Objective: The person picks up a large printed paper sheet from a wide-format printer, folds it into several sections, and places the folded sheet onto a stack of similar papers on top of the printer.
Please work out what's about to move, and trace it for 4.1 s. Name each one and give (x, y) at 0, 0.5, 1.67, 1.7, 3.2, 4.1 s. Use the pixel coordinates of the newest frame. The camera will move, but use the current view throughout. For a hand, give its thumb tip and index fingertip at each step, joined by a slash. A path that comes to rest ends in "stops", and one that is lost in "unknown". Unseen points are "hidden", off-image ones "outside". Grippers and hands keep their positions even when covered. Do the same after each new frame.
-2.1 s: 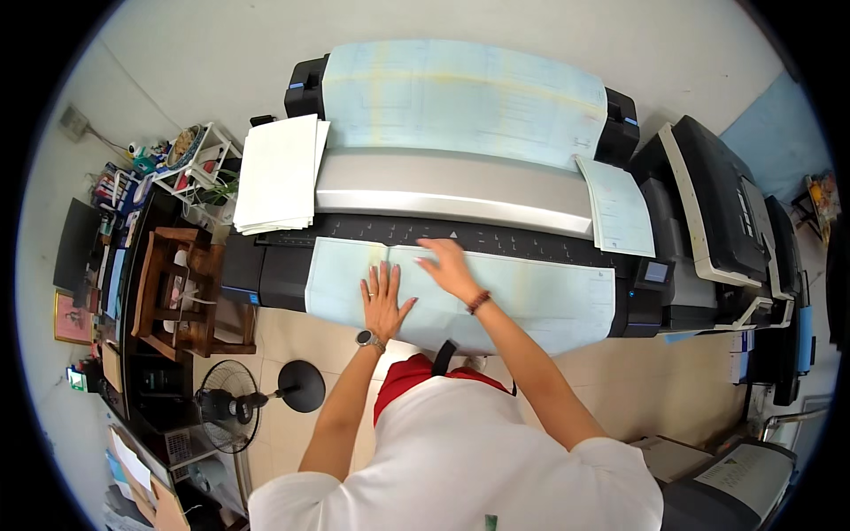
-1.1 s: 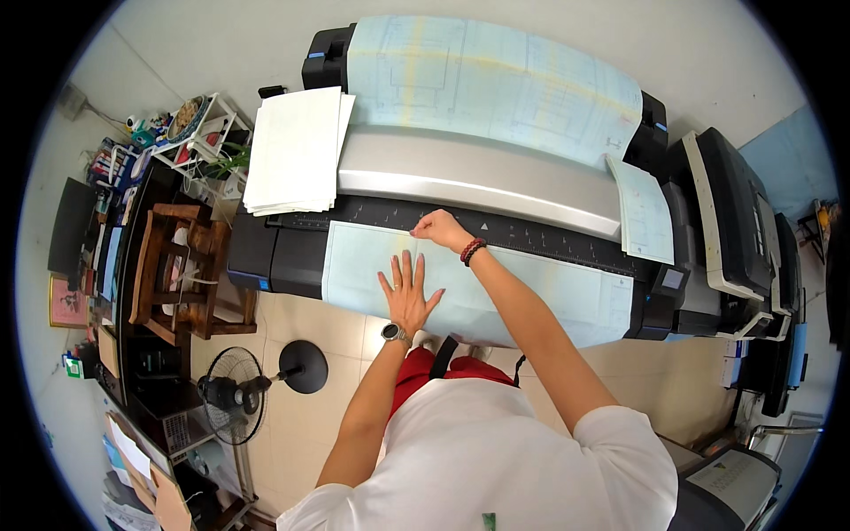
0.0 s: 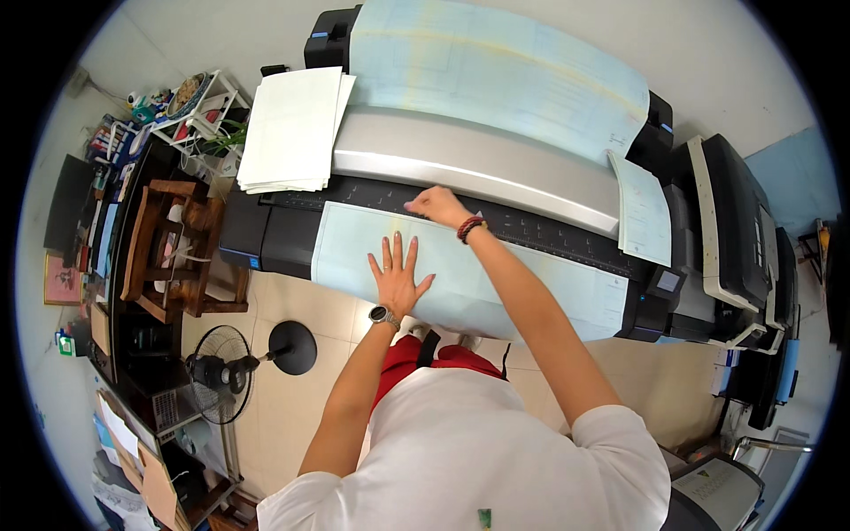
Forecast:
large pale blue blueprint sheet: (465, 275) (461, 275) (479, 263) (482, 264) (476, 262) (466, 275)
left hand: (432, 275)/(414, 239) (432, 272)/(414, 237) (422, 242)/(405, 209) (429, 246)/(414, 212) (443, 263)/(430, 230) (374, 233)/(369, 220)

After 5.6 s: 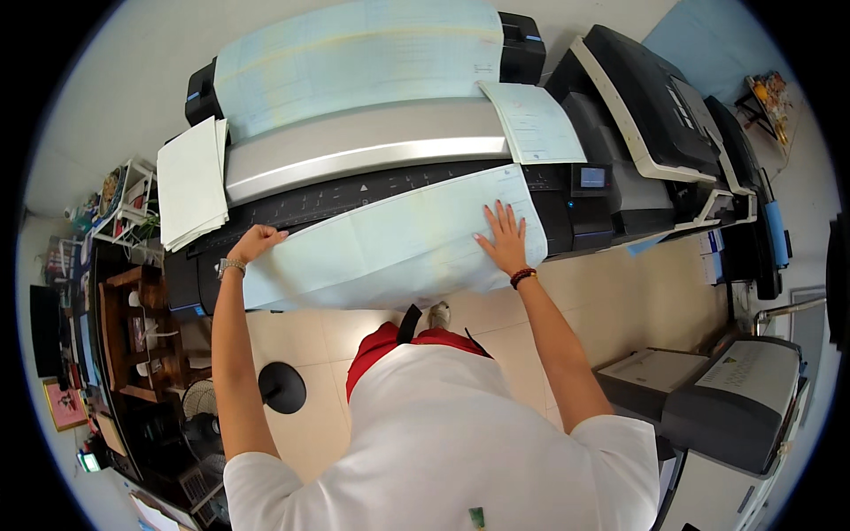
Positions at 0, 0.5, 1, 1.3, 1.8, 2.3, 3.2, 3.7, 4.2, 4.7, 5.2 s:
large pale blue blueprint sheet: (398, 246) (399, 245) (404, 223) (391, 242) (379, 261) (377, 255) (378, 237) (378, 236) (380, 237) (380, 236) (381, 244)
left hand: (287, 233)/(266, 247) (416, 202)/(405, 198) (312, 228)/(308, 239) (269, 281)/(271, 294) (270, 288)/(275, 299) (264, 264)/(266, 282) (265, 220)/(262, 234) (263, 220)/(262, 234) (264, 219)/(263, 234) (266, 258)/(265, 272) (286, 329)/(284, 331)
right hand: (478, 236)/(488, 207) (468, 240)/(481, 210) (551, 266)/(562, 268) (505, 261)/(494, 265) (495, 241)/(492, 253) (487, 222)/(496, 233) (480, 184)/(492, 195) (482, 184)/(495, 199) (482, 184)/(495, 197) (496, 210)/(499, 225) (496, 283)/(503, 291)

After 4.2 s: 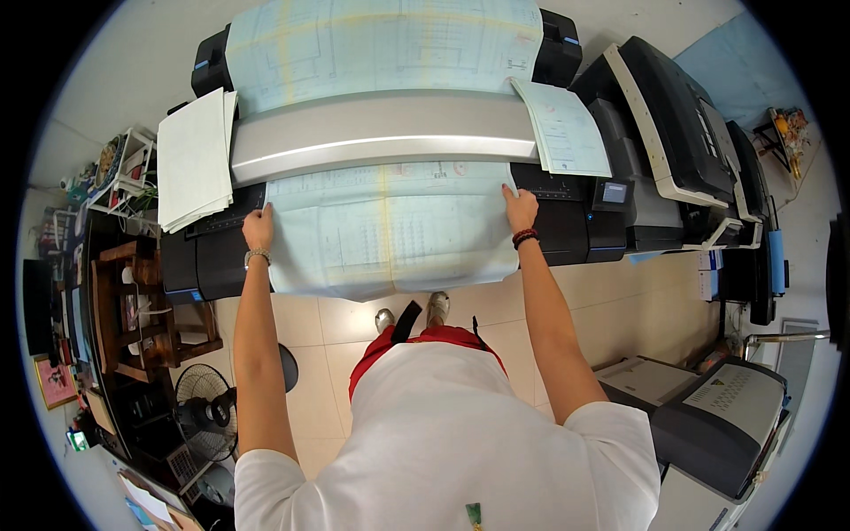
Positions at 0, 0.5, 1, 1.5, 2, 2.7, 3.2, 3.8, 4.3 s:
large blueprint sheet with white back: (382, 45) (382, 45) (382, 45) (382, 45) (388, 39) (396, 17) outside (531, 84) (416, 197)
left hand: (268, 203)/(267, 217) (269, 246)/(267, 260) (286, 318)/(284, 321) (301, 235)/(286, 219) (373, 166)/(342, 126) (373, 171)/(342, 129) (340, 120)/(306, 113) (214, 87)/(224, 72) (192, 221)/(192, 206)
right hand: (503, 184)/(513, 199) (515, 214)/(516, 228) (506, 287)/(511, 294) (539, 232)/(535, 231) (530, 60)/(546, 59) outside unknown

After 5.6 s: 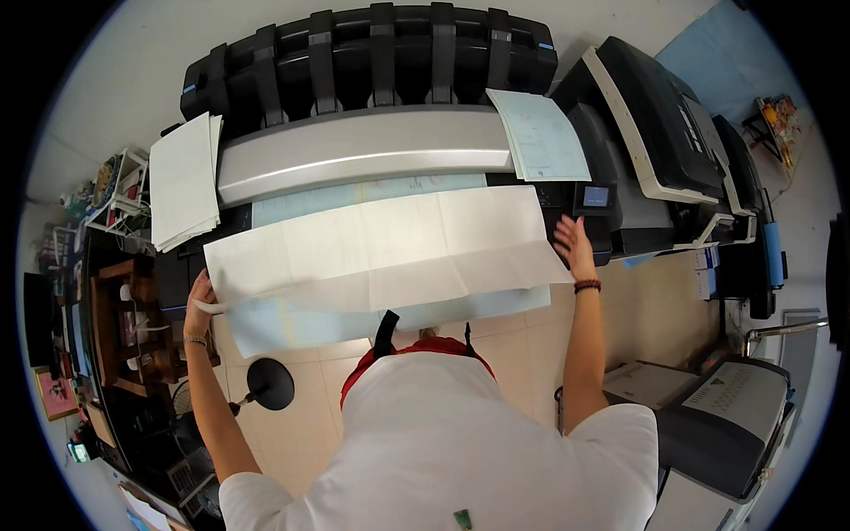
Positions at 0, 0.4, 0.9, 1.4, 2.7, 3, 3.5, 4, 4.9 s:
large blueprint sheet with white back: (385, 259) (383, 285) (381, 279) (372, 277) (383, 273) (362, 275) (340, 285) (356, 270) (325, 271)
left hand: (205, 277)/(211, 268) (213, 297)/(212, 283) (193, 285)/(213, 280) (190, 288)/(207, 283) (224, 308)/(222, 301) (238, 298)/(234, 290) (242, 309)/(233, 293) (272, 291)/(268, 281) (304, 291)/(292, 272)
right hand: (582, 219)/(563, 217) (566, 260)/(561, 237) (531, 236)/(553, 226) (526, 236)/(540, 236) (547, 229)/(542, 201) (472, 237)/(463, 223) (435, 247)/(436, 233) (437, 234)/(426, 230) (319, 303)/(314, 282)

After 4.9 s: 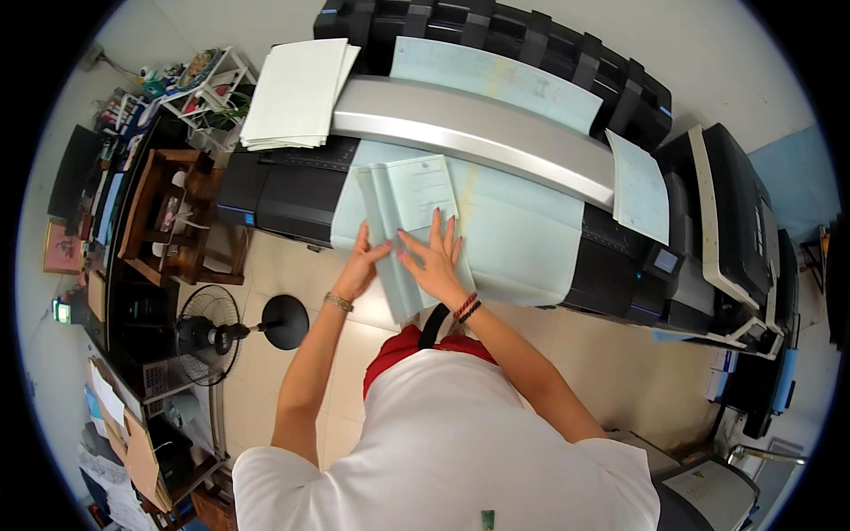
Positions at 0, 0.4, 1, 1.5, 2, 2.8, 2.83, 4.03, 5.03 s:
large blueprint sheet with white back: (410, 231) (354, 238) (310, 67) (303, 92) stops
pale blue blueprint sheet with yellow creases: (639, 189) (639, 189) (639, 189) (639, 189) (643, 193) (523, 272) (527, 274) (505, 226) (457, 233)
left hand: (390, 241)/(383, 218) (349, 250)/(353, 235) (333, 79)/(306, 56) (316, 140)/(318, 112) (374, 132)/(356, 93) (472, 155)/(513, 172) (480, 164)/(513, 178) (418, 180)/(427, 194) (244, 171)/(246, 191)
right hand: (400, 257)/(401, 236) (361, 284)/(352, 238) (357, 65)/(337, 80) (524, 240)/(522, 231) (614, 204)/(643, 201) (618, 236)/(615, 231) (615, 235)/(612, 228) (590, 216)/(607, 202) (645, 241)/(646, 240)

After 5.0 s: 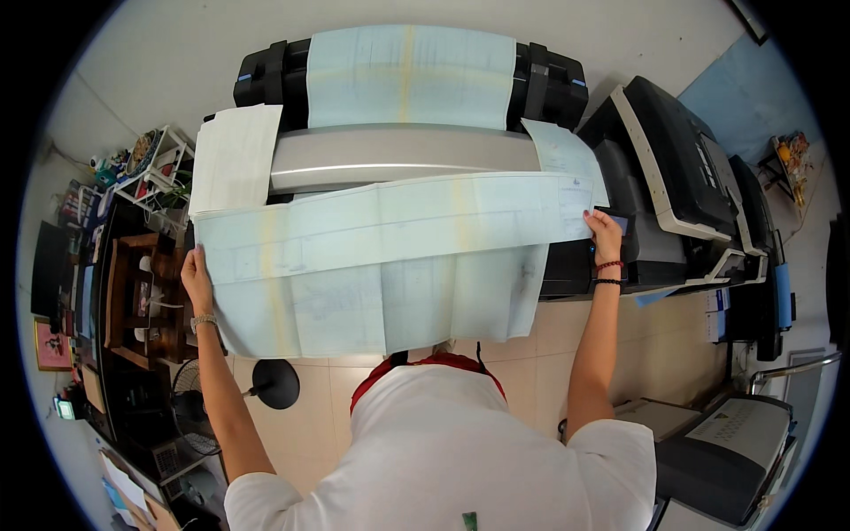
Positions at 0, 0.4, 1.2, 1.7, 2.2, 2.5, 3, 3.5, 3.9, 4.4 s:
pale blue blueprint sheet with yellow creases: (392, 259) (392, 218) (396, 285) (401, 264) (409, 254) (407, 250) (406, 249) (408, 246) (401, 245) hidden
left hand: (197, 247)/(203, 265) (177, 252)/(192, 269) (252, 342)/(255, 355) (383, 283)/(373, 250) (387, 276)/(376, 245) (382, 264)/(371, 233) unknown
right hand: (586, 213)/(587, 212) (613, 185)/(614, 182) (559, 246)/(567, 240) (553, 240)/(557, 235) (509, 243)/(519, 223) (494, 240)/(511, 214) (495, 231)/(522, 205) (498, 245)/(518, 224) (502, 246)/(520, 225) unknown

